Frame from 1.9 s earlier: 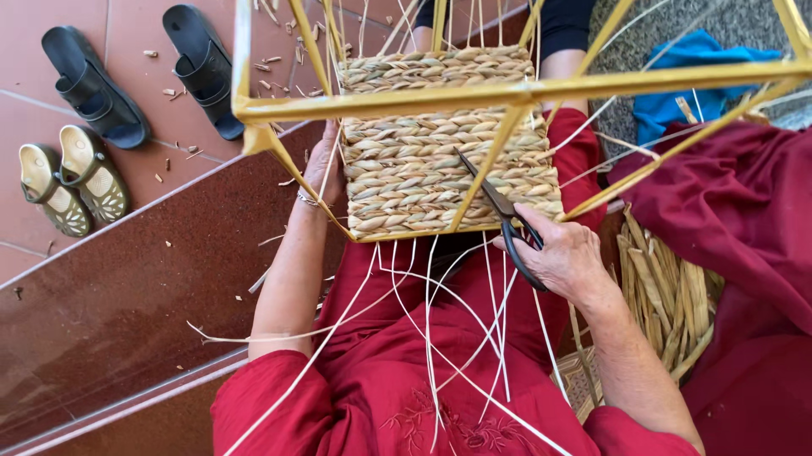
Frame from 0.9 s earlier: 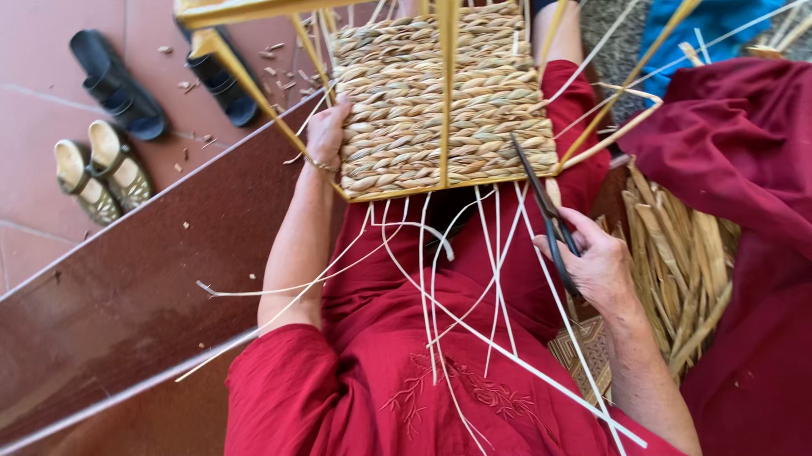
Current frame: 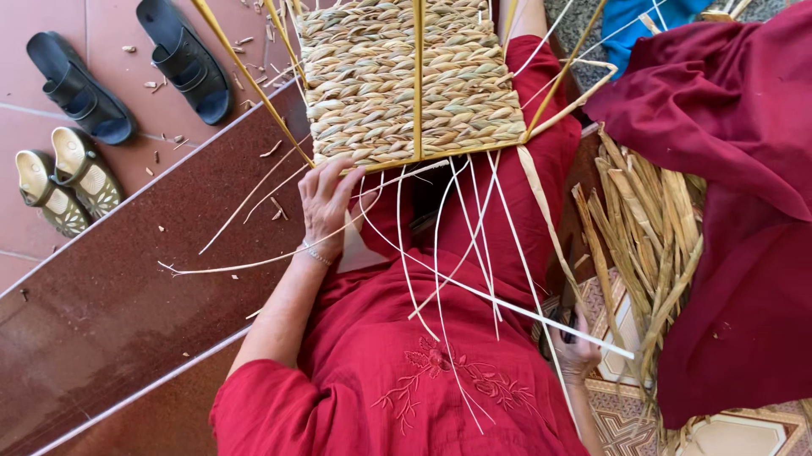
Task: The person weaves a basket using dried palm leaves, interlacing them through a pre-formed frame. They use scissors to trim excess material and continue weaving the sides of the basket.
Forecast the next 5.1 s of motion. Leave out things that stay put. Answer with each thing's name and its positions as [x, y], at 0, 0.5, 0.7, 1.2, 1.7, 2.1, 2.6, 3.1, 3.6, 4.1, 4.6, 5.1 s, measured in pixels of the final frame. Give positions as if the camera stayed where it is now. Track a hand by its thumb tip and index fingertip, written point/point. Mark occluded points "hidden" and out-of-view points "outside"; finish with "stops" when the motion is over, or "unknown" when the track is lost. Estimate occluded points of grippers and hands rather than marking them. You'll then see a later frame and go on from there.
yellow basket frame with woven base and loose strands: [409, 79] [397, 83] [395, 82] [398, 65] [420, 48] [415, 69] [418, 71] [406, 63] [451, 73] [451, 73] [411, 73] [414, 89]
left hand: [373, 193]/[356, 165] [358, 186]/[348, 180] [347, 183]/[333, 181] [349, 177]/[328, 155] [321, 141]/[314, 115] [333, 166]/[325, 159] [324, 193]/[311, 186] [525, 128]/[515, 95] [524, 24]/[505, 23] outside [456, 122]/[449, 112] [461, 164]/[458, 163]
right hand: [552, 318]/[580, 304] [586, 236]/[587, 238] [541, 160]/[555, 139] [505, 104]/[498, 113] [571, 51]/[549, 63] [547, 19]/[532, 33] [560, 153]/[621, 105] [592, 66]/[567, 82] [578, 86]/[608, 57] [562, 59]/[547, 13] [533, 117]/[522, 124] [513, 131]/[513, 121]

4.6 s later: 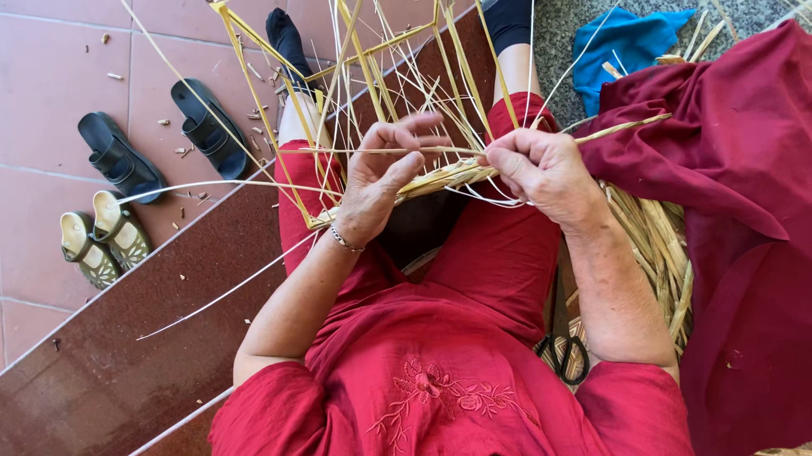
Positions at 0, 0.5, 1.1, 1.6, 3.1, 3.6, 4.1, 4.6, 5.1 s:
yellow basket frame with woven base and loose strands: [381, 120] [388, 133] [387, 128] [379, 122] [399, 123] [370, 111] [388, 142] stops
left hand: [418, 158]/[413, 150] [437, 197]/[432, 195] [404, 264]/[432, 213] [464, 167]/[464, 165] outside [425, 160]/[421, 144] [416, 212]/[430, 220] [446, 244]/[444, 248] [455, 281]/[454, 284]
right hand: [494, 153]/[486, 159] [481, 166]/[481, 158] [486, 167]/[494, 171] [484, 168]/[492, 171] [487, 161]/[510, 111] [467, 144]/[484, 104] [452, 218]/[471, 181] [442, 220]/[460, 177] [443, 219]/[463, 176]

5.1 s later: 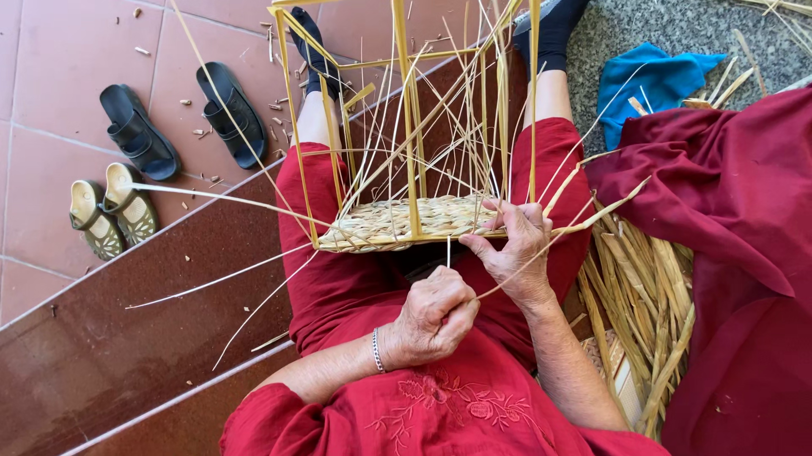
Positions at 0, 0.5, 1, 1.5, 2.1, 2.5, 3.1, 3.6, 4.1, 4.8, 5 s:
yellow basket frame with woven base and loose strands: [416, 162] [419, 164] [420, 161] [424, 152] [424, 155] [410, 160] [412, 164] [415, 164] [419, 179] stops
left hand: [470, 305]/[469, 308] [465, 332]/[465, 336] [449, 297]/[450, 305] [441, 79]/[437, 55] [422, 157]/[399, 113] [477, 218]/[473, 182] [465, 200]/[460, 165] [484, 223]/[486, 209] [501, 262]/[499, 253] [507, 258]/[498, 252] [509, 258]/[498, 252]
right hand: [461, 242]/[486, 203] [463, 241]/[487, 201] [465, 233]/[489, 196] [501, 207]/[493, 196] [510, 199]/[505, 191] [526, 201]/[527, 189] [508, 198]/[509, 178] [529, 204]/[521, 194] [540, 251]/[531, 250] [535, 261]/[529, 263] [536, 264]/[531, 264]

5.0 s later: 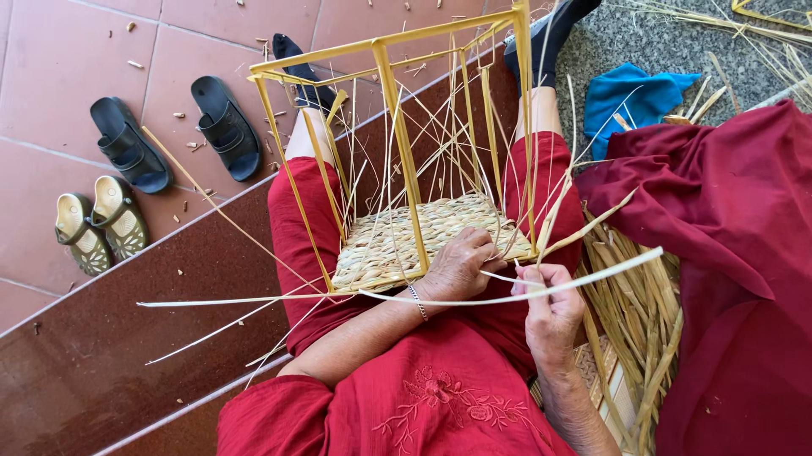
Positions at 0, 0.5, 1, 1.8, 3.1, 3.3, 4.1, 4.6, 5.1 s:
yellow basket frame with woven base and loose strands: [416, 187] [417, 187] [415, 178] [401, 180] [395, 182] [395, 182] [395, 182] [412, 202] [413, 202]
left hand: [503, 265]/[492, 259] [504, 265]/[493, 259] [504, 256]/[496, 249] [492, 196]/[492, 191] [346, 169]/[339, 159] [339, 144]/[341, 136] [335, 204]/[332, 153] [403, 291]/[393, 282] [394, 300]/[404, 282]
right hand: [529, 271]/[525, 271] [530, 271]/[524, 276] [534, 235]/[527, 237] [503, 156]/[502, 143] [371, 197]/[363, 178] [375, 193]/[367, 173] [390, 202]/[380, 185] [439, 264]/[433, 289] [431, 289]/[428, 306]

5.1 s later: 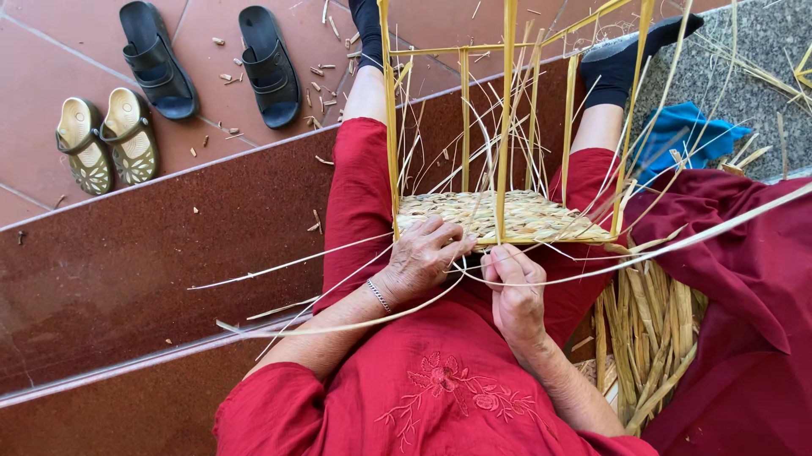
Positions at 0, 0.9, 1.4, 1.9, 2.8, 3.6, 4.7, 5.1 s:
yellow basket frame with woven base and loose strands: [505, 162] [499, 147] [498, 142] [505, 145] [508, 154] [505, 166] [502, 172] [504, 177]
left hand: [454, 255]/[472, 239] [456, 211]/[459, 203] [451, 200]/[451, 191] [452, 192]/[446, 187] [442, 194]/[431, 177] [442, 183]/[431, 172] [423, 238]/[415, 200] [429, 278]/[439, 259]
right hand: [499, 252]/[494, 267] [470, 149]/[456, 137] [456, 134]/[450, 108] [489, 201]/[495, 197] [469, 193]/[475, 186] [426, 240]/[429, 218] [429, 232]/[426, 226] [431, 271]/[428, 284]

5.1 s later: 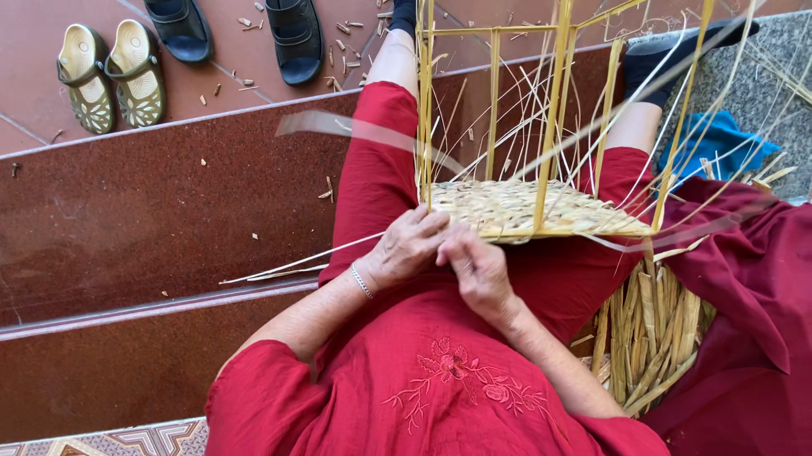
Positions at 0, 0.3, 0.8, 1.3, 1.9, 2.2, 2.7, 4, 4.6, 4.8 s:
yellow basket frame with woven base and loose strands: [539, 152] [538, 160] [538, 159] [539, 157] [538, 139] [547, 140] [566, 146] [554, 150] stops
left hand: [446, 249]/[459, 231] [445, 263]/[460, 238] [441, 263]/[460, 241] [445, 258]/[465, 235] [448, 218]/[454, 198] [463, 196]/[454, 162] [558, 96]/[545, 54] [458, 224]/[461, 211] [446, 237]/[460, 221] [443, 231]/[473, 206]
right hand: [453, 242]/[448, 254] [442, 268]/[446, 276] [434, 277]/[443, 282] [439, 276]/[446, 284] [488, 223]/[502, 202] [522, 192]/[564, 153] [493, 134]/[505, 79] [519, 216]/[525, 214] [517, 220]/[513, 214] [522, 223]/[507, 212]

